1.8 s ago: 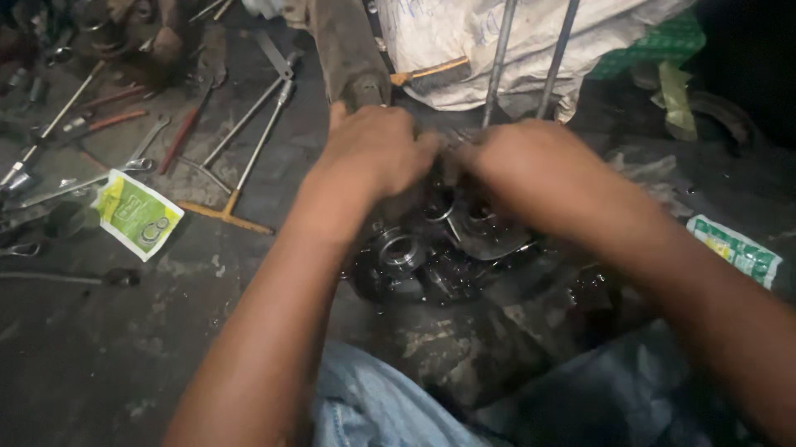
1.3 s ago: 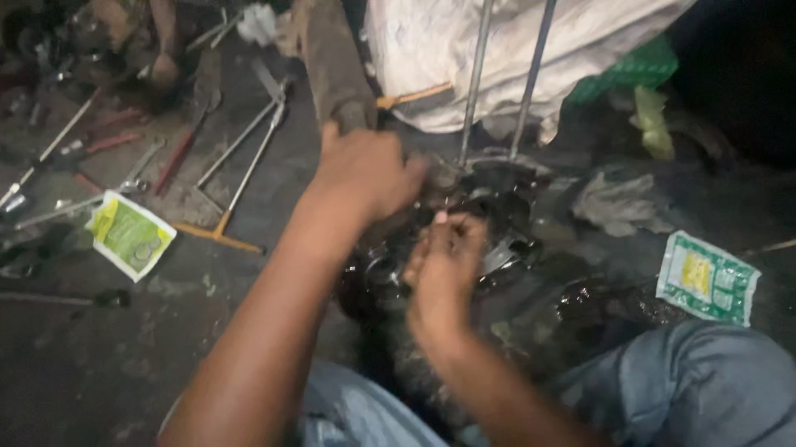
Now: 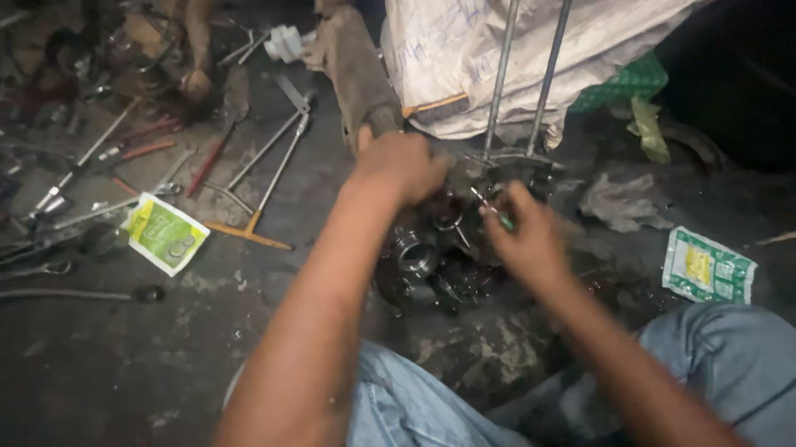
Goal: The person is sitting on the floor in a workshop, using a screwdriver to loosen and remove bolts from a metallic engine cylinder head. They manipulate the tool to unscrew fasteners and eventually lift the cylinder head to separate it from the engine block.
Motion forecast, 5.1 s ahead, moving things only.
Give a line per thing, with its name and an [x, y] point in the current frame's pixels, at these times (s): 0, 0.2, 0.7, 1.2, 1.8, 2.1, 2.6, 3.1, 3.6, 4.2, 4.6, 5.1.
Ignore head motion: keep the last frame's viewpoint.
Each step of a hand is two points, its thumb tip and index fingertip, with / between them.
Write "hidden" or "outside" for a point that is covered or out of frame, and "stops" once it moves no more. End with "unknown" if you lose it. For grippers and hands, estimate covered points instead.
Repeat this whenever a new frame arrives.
greasy metal engine casing with two long studs: [450, 233] [455, 233] [456, 227] [458, 222] [465, 222] [461, 225] [456, 228] [462, 227] [462, 225] [470, 227] [465, 235] [455, 238]
small green-handled screwdriver: [495, 211] [489, 188] [478, 196] [501, 171] [502, 169] [491, 164] [490, 169] [553, 146] [575, 209] [552, 173] [529, 181] [509, 198]
left hand: [448, 159]/[419, 163] [451, 159]/[425, 162] [449, 162]/[419, 171] [440, 168]/[430, 170] [445, 170]/[433, 166] [449, 165]/[423, 167] [450, 163]/[419, 163] [446, 158]/[422, 165] [446, 147]/[437, 139] [449, 136]/[451, 144] [435, 156]/[450, 137] [429, 154]/[444, 141]
right hand: [484, 210]/[499, 202] [495, 202]/[511, 191] [481, 196]/[495, 208] [502, 178]/[529, 169] [494, 182]/[511, 179] [482, 188]/[497, 185] [488, 175]/[508, 180] [569, 144]/[568, 147] [580, 209]/[587, 210] [574, 184]/[563, 167] [548, 191]/[539, 173] [529, 238]/[497, 210]

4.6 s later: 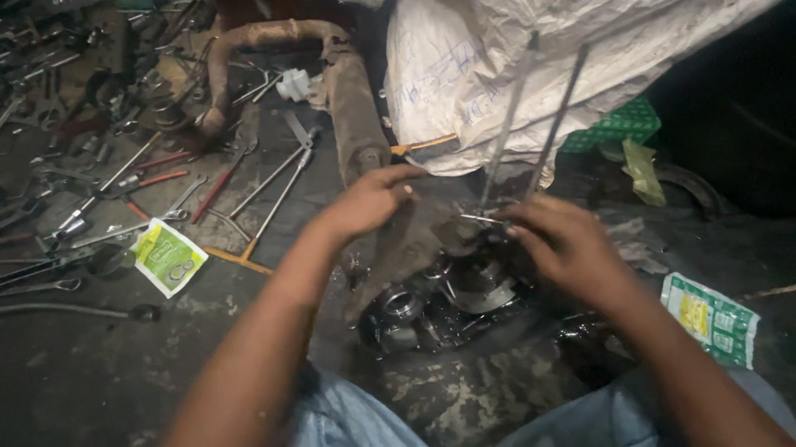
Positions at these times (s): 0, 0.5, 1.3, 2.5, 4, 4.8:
small green-handled screwdriver: [494, 221] [469, 238] [447, 283] [432, 278] [460, 252] hidden
left hand: [409, 192]/[426, 173] [404, 190]/[422, 177] [415, 198]/[425, 186] [417, 174]/[431, 180] [417, 178]/[433, 186] [418, 178]/[435, 188]
right hand: [512, 232]/[504, 213] [490, 279]/[456, 250] [439, 289]/[441, 274] [433, 292]/[434, 279] [466, 260]/[464, 246] [459, 267]/[447, 251]

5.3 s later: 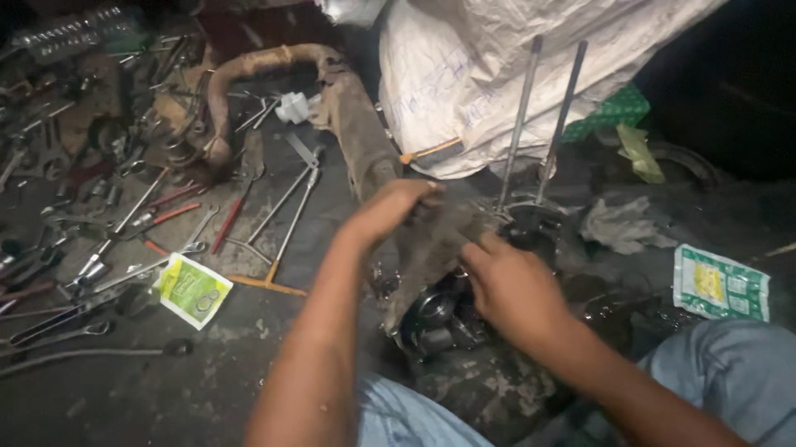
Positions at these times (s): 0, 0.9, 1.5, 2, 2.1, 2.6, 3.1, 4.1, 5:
greasy metal engine casing with two long studs: [455, 273] [443, 276] [453, 276] [463, 269] [464, 267] [472, 267] [483, 268] stops
small green-handled screwdriver: hidden [452, 258] [591, 191] [596, 231] [595, 232] [597, 234] [594, 249] [585, 251] [585, 251]
grey cloth rag: [624, 226] [624, 226] [624, 226] [624, 226] [624, 226] [624, 226] [624, 226] [624, 226] [660, 170]
left hand: [427, 185]/[443, 192] [426, 181]/[446, 186] [432, 181]/[437, 194] [440, 191]/[431, 204] [442, 191]/[435, 199] [433, 179]/[425, 206] [415, 178]/[405, 213] [357, 197]/[344, 204] [362, 198]/[356, 215]
right hand: [472, 272]/[466, 258] [459, 273]/[463, 265] [587, 200]/[594, 186] [596, 236]/[597, 231] [594, 237]/[596, 233] [603, 245]/[605, 238] [591, 256]/[592, 243] [620, 172]/[625, 163] [719, 152]/[698, 157]

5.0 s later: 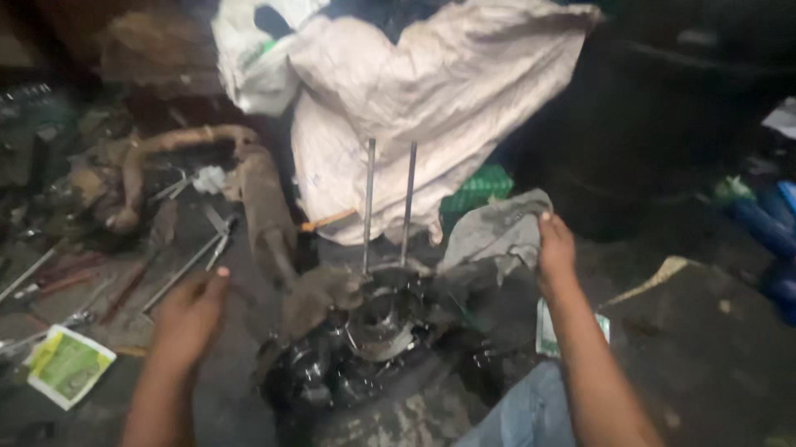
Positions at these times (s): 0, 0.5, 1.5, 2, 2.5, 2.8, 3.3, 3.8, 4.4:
grey cloth rag: [498, 233] [488, 218] [403, 206] [445, 215] [449, 226] [457, 234] [456, 226] [459, 230] [460, 234]
left hand: [223, 275]/[224, 290] [219, 266]/[223, 282] [235, 274]/[234, 278] [272, 304]/[251, 327] [261, 291]/[252, 312] [244, 296]/[232, 315] [280, 316]/[270, 341] [281, 312]/[271, 333] [282, 313]/[290, 337]
right hand: [545, 215]/[534, 219] [528, 208]/[516, 204] [417, 192]/[407, 181] [461, 210]/[453, 197] [468, 206]/[452, 194] [468, 216]/[459, 198] [473, 218]/[468, 195] [475, 215]/[468, 199] [474, 226]/[471, 193]

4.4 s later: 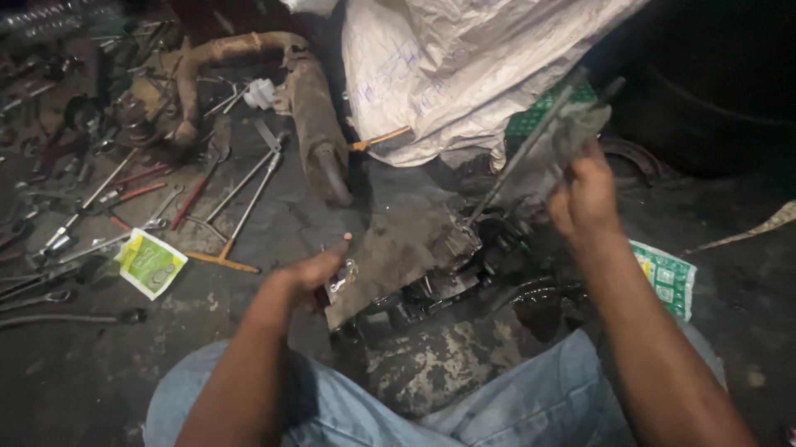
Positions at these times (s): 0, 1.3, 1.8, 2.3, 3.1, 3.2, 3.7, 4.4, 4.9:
greasy metal engine casing with two long studs: [408, 263] [412, 249] [409, 259] [414, 257] [429, 245] [425, 242] [425, 249] [429, 255] [414, 255]
grey cloth rag: [550, 159] [595, 185] [599, 200] [602, 211] [608, 211] [617, 205] [594, 220] [606, 207] [601, 187]
left hand: [347, 235]/[353, 262] [314, 209]/[341, 249] [338, 232]/[362, 277] [356, 232]/[376, 267] [370, 238]/[386, 255] [368, 229]/[383, 249] [394, 261]/[406, 271] [380, 254]/[396, 265] [340, 219]/[375, 260]
right hand: [569, 150]/[569, 110] [649, 158]/[598, 174] [657, 166]/[599, 189] [669, 187]/[611, 204] [632, 185]/[610, 195] [645, 182]/[623, 194] [635, 202]/[602, 209] [650, 195]/[604, 194] [646, 157]/[601, 172]

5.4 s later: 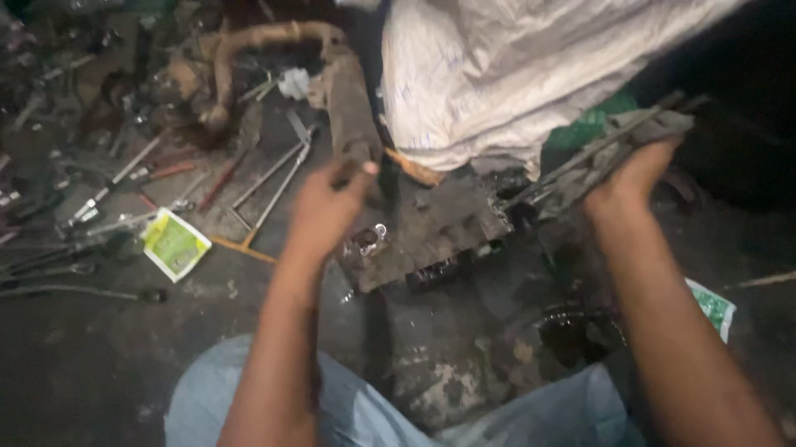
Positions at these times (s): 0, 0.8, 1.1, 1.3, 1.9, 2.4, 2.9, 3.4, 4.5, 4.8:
greasy metal engine casing with two long studs: [429, 236] [438, 213] [442, 219] [442, 218] [443, 219] [433, 215] [446, 218] [444, 213] stops
small green-handled screwdriver: [547, 261] [547, 261] [547, 261] [547, 261] [576, 216] [576, 197] [501, 207] [472, 219] [460, 218] [458, 212]
grey cloth rag: [609, 156] [446, 352] [437, 378] stops
left hand: [373, 170]/[350, 158] [443, 185]/[407, 139] [442, 181]/[404, 138] [435, 177]/[402, 136] [433, 176]/[401, 136] [416, 169]/[400, 142] [427, 181]/[410, 149] [414, 180]/[418, 157] [410, 182]/[416, 160] [410, 181]/[416, 163]
right hand: [687, 123]/[634, 101] [442, 295]/[442, 303] [468, 306]/[475, 274] [541, 259]/[557, 250] [581, 220]/[577, 226] [583, 207]/[572, 203] [501, 217]/[508, 202] [470, 230]/[492, 221] [461, 229]/[472, 234] [460, 230]/[469, 227]

